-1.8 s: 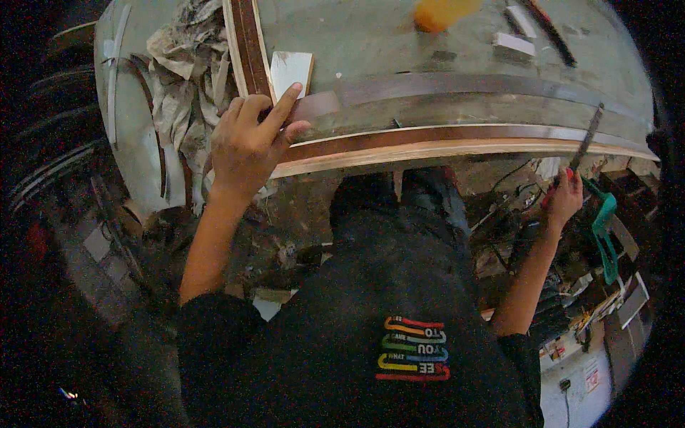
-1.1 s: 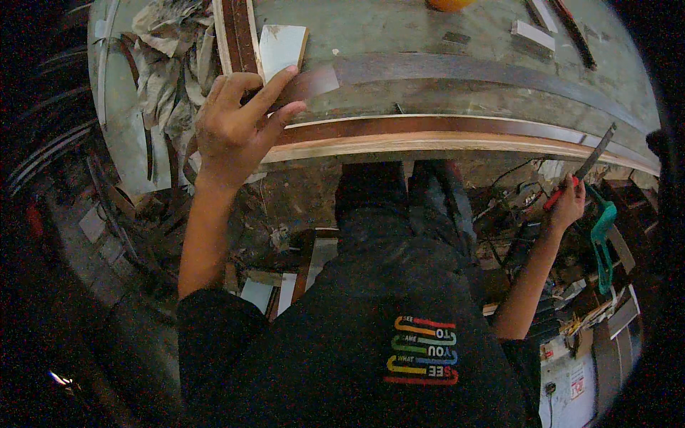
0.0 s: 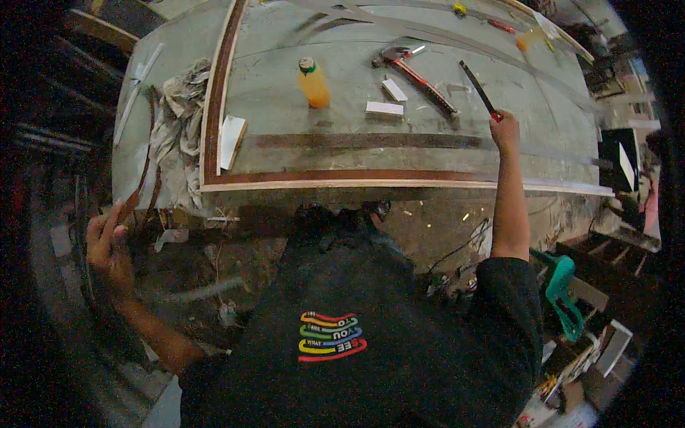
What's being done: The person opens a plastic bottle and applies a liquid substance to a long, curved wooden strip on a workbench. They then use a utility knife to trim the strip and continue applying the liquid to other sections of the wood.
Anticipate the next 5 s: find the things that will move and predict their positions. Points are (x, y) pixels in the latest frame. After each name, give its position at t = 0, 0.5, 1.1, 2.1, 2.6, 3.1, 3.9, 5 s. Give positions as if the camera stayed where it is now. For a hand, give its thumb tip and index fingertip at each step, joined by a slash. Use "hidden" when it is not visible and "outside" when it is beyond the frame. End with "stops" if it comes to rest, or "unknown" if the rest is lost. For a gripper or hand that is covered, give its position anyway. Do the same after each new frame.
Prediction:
brown veneer strip: (128, 205) (286, 224) (309, 216) (319, 217) (329, 205) (345, 167) (306, 231) (305, 192)
red-handled metal file: (484, 96) (496, 103) stops
green-capped plastic bottle of amber glue: (314, 85) (314, 85) (314, 85) (314, 85) (314, 85) (314, 85) (314, 85) (476, 145)
left hand: (123, 226)/(118, 204) (278, 238)/(273, 209) (300, 230)/(288, 205) (230, 237)/(223, 219) (240, 228)/(231, 207) (252, 209)/(248, 204) (261, 240)/(254, 240) (259, 225)/(246, 206)
right hand: (490, 118)/(496, 110) (350, 191)/(341, 184) (368, 218)/(367, 228) (444, 195)/(446, 198) (461, 195)/(460, 192) (460, 194)/(462, 191) (464, 182)/(469, 169) (470, 145)/(462, 127)

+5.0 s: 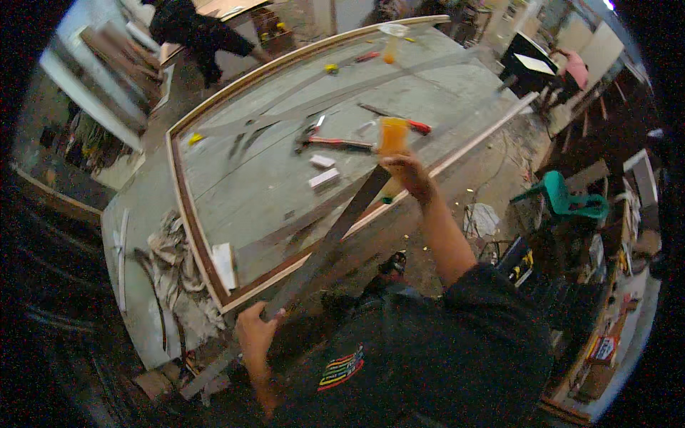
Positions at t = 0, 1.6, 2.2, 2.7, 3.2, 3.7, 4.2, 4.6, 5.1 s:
brown veneer strip: (305, 272) (439, 122) (431, 113) (439, 112) (449, 123) (449, 122) (461, 120) (463, 129) (463, 126)
green-capped plastic bottle of amber glue: (393, 155) (547, 89) (541, 90) (537, 84) (539, 87) (538, 90) (539, 91) (538, 88) (523, 88)
left hand: (285, 315)/(267, 307) (435, 129)/(433, 118) (433, 117)/(428, 107) (447, 117)/(437, 109) (450, 129)/(446, 120) (452, 130)/(443, 119) (469, 129)/(456, 117) (467, 131)/(458, 127) (468, 129)/(462, 122)
right hand: (391, 159)/(380, 152) (551, 93)/(547, 88) (543, 91)/(538, 85) (540, 87)/(533, 81) (539, 88)/(534, 85) (536, 90)/(533, 89) (537, 91)/(534, 90) (538, 88)/(533, 86) (527, 81)/(519, 86)

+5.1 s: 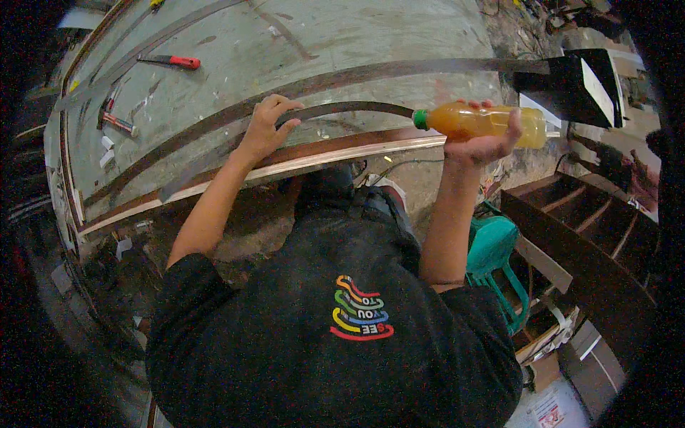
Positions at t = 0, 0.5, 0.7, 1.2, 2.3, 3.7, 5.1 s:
green-capped plastic bottle of amber glue: (482, 122) (483, 115) (478, 111) (477, 107) (457, 90) (479, 107) (428, 103)
right hand: (519, 114)/(496, 103) (524, 109)/(502, 90) (525, 108)/(499, 91) (524, 101)/(501, 92) (450, 86)/(473, 84) (476, 88)/(498, 95) (411, 107)/(416, 89)

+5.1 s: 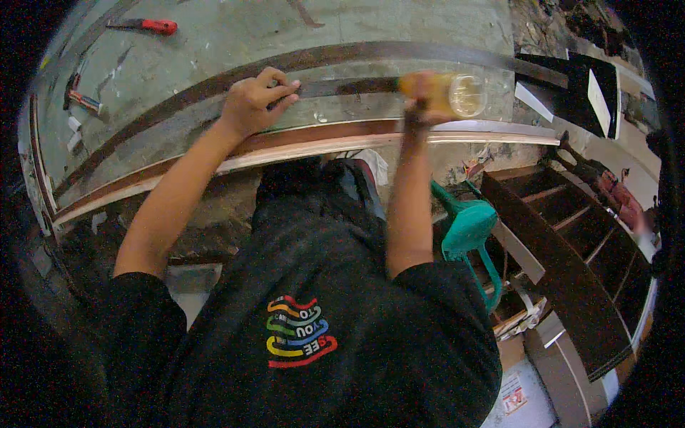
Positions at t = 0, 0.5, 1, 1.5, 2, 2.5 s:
brown veneer strip: (284, 93) (296, 88) (284, 84) (262, 89) (249, 102) (262, 99)
green-capped plastic bottle of amber glue: (440, 93) (440, 79) (440, 90) (362, 77) (365, 91) (228, 113)
left hand: (293, 98)/(297, 86) (299, 96)/(300, 84) (257, 111)/(265, 96) (190, 164)/(207, 120) (185, 168)/(206, 116) (184, 123)/(193, 105)
right hand: (422, 97)/(427, 74) (413, 64)/(439, 64) (412, 74)/(452, 87) (332, 75)/(389, 68) (348, 67)/(382, 73) (215, 118)/(221, 99)

